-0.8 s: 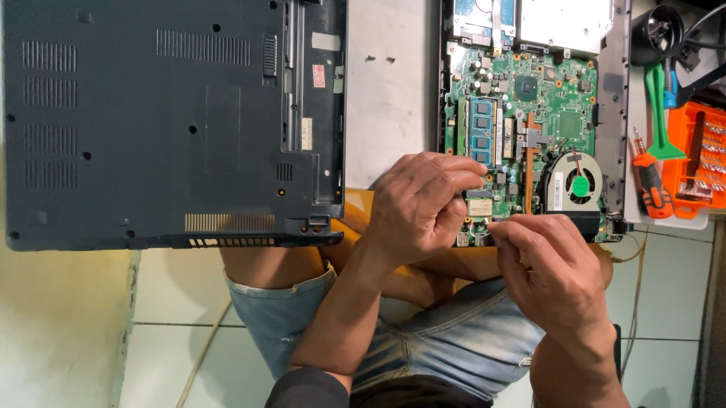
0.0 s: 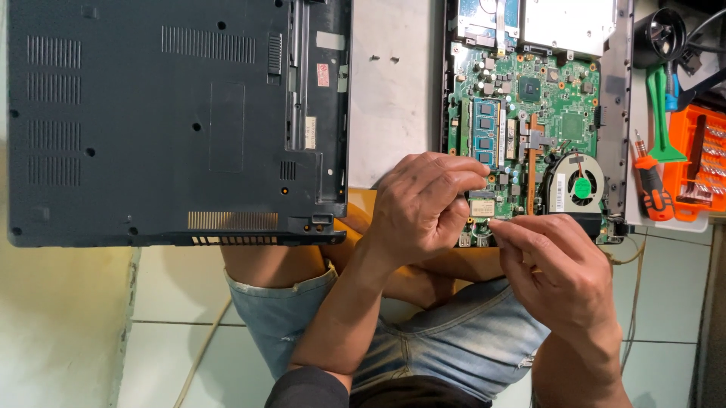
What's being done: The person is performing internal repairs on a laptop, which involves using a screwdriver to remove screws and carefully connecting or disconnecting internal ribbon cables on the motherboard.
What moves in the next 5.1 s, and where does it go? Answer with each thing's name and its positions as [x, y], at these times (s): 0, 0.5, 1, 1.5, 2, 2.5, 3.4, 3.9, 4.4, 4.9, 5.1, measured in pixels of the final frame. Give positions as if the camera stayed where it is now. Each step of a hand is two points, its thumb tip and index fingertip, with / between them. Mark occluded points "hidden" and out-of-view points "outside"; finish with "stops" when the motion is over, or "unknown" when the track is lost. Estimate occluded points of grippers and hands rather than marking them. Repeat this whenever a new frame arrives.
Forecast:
left hand: [459, 195]/[482, 185] [459, 196]/[483, 183] [460, 195]/[481, 184] [459, 195]/[481, 185] [460, 197]/[480, 186] [457, 196]/[476, 187] [446, 205]/[489, 183] [439, 213]/[485, 180] stops

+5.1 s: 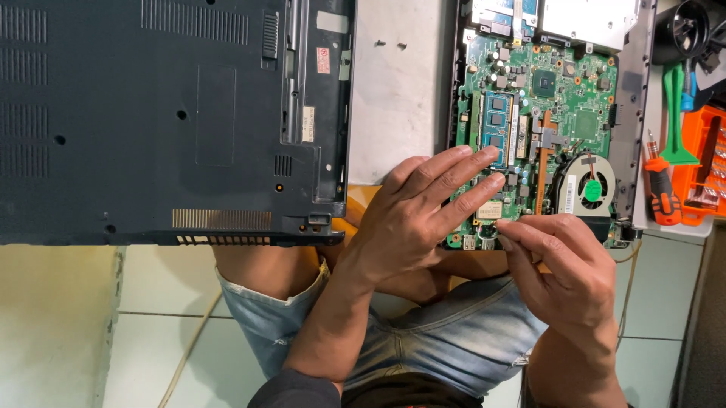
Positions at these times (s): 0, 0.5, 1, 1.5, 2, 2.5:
thin Wi-Fi antenna cable: [496, 228] [491, 227] [484, 228] [494, 215] [494, 215] [481, 209]
left hand: [450, 211]/[499, 176] [445, 214]/[497, 176] [446, 210]/[502, 181] [465, 213]/[488, 201] [469, 218]/[486, 209] [463, 218]/[488, 205]
right hand: [506, 241]/[505, 225] [507, 239]/[500, 225] [504, 237]/[492, 220] [530, 246]/[539, 233] [536, 226]/[543, 215] [508, 226]/[511, 210]

